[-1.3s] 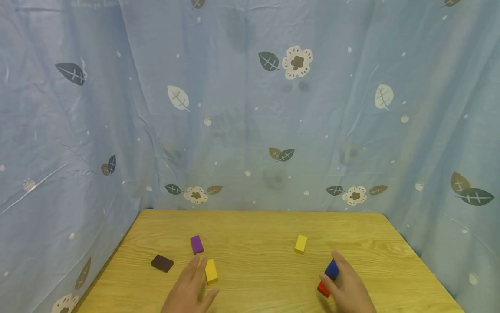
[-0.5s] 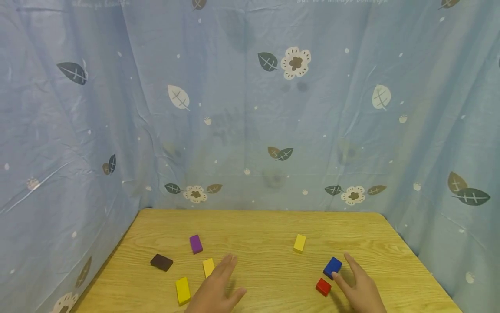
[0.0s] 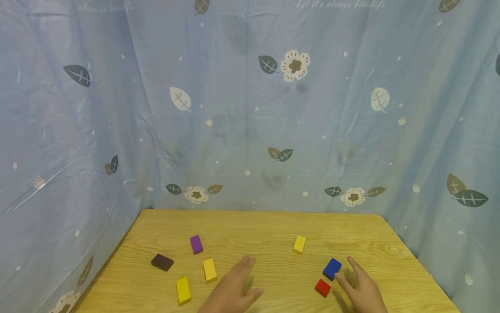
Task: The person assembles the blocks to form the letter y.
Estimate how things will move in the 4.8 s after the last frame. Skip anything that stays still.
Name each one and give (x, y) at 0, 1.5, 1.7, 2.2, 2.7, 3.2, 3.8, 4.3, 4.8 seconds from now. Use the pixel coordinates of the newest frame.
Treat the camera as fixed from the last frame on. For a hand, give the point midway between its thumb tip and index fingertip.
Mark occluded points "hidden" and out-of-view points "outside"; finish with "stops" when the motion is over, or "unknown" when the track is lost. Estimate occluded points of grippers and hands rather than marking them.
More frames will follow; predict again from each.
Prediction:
left hand: (260, 274) (303, 280) (307, 280) (313, 283) (316, 281) (322, 284) (328, 290) stops
right hand: (344, 267) (346, 266) (346, 265) (344, 266) (342, 266) (338, 266) (336, 267) stops

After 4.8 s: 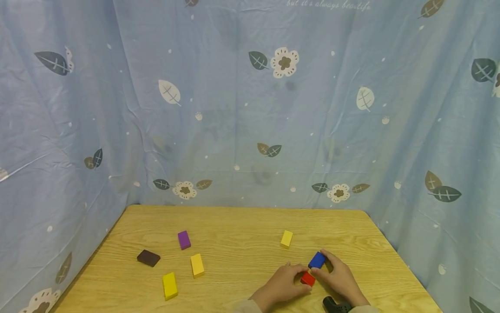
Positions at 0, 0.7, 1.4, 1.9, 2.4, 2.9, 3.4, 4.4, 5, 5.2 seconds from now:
red block: (309, 279) (308, 279) (309, 280) (308, 279) (308, 279) (305, 275) (304, 275) (290, 270) (285, 268) (283, 267)
blue block: (317, 261) (317, 261) (317, 262) (318, 262) (319, 260) (319, 260) (319, 260) (317, 260) (310, 259) (307, 258)
left hand: (313, 281) (315, 281) (315, 281) (315, 281) (313, 281) (310, 277) (309, 276) (295, 270) (289, 269) (287, 268)
right hand: (319, 261) (318, 260) (318, 261) (318, 262) (320, 262) (320, 261) (320, 261) (319, 260) (311, 260) (308, 259)

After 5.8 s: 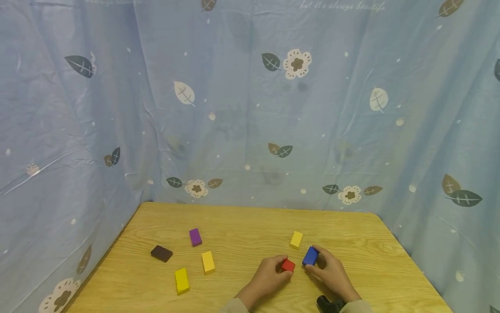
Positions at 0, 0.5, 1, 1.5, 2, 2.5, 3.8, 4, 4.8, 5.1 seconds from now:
blue block: (310, 256) (306, 255) (301, 254) (298, 253) (296, 252) (294, 251) stops
right hand: (311, 257) (306, 255) (301, 254) (298, 254) (296, 252) (294, 252) stops

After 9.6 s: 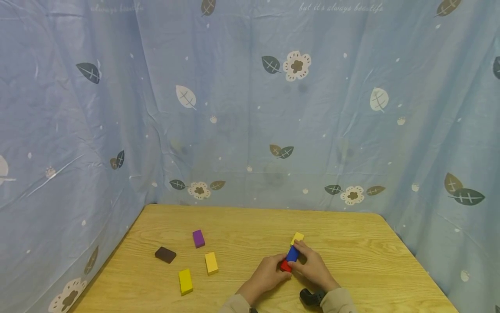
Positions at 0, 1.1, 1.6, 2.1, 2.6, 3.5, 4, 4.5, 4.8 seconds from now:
left hand: (293, 267) (281, 261) (267, 257) (250, 251) (231, 247) (216, 252) (215, 259) (214, 263) (215, 263)

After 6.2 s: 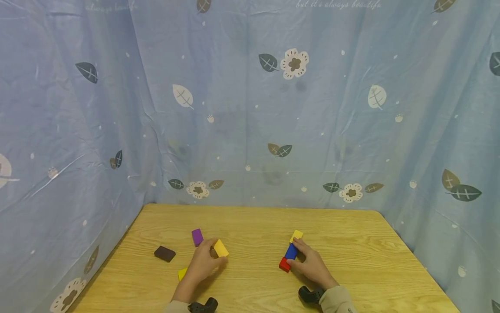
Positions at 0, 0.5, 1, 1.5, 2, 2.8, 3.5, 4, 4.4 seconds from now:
orange-yellow block: (220, 249) (227, 247) (234, 246) (239, 245) (247, 244) (255, 246) (263, 249) (269, 251) (271, 252)
left hand: (223, 250) (229, 247) (236, 246) (241, 246) (249, 245) (257, 246) (265, 250) (271, 251) (273, 252)

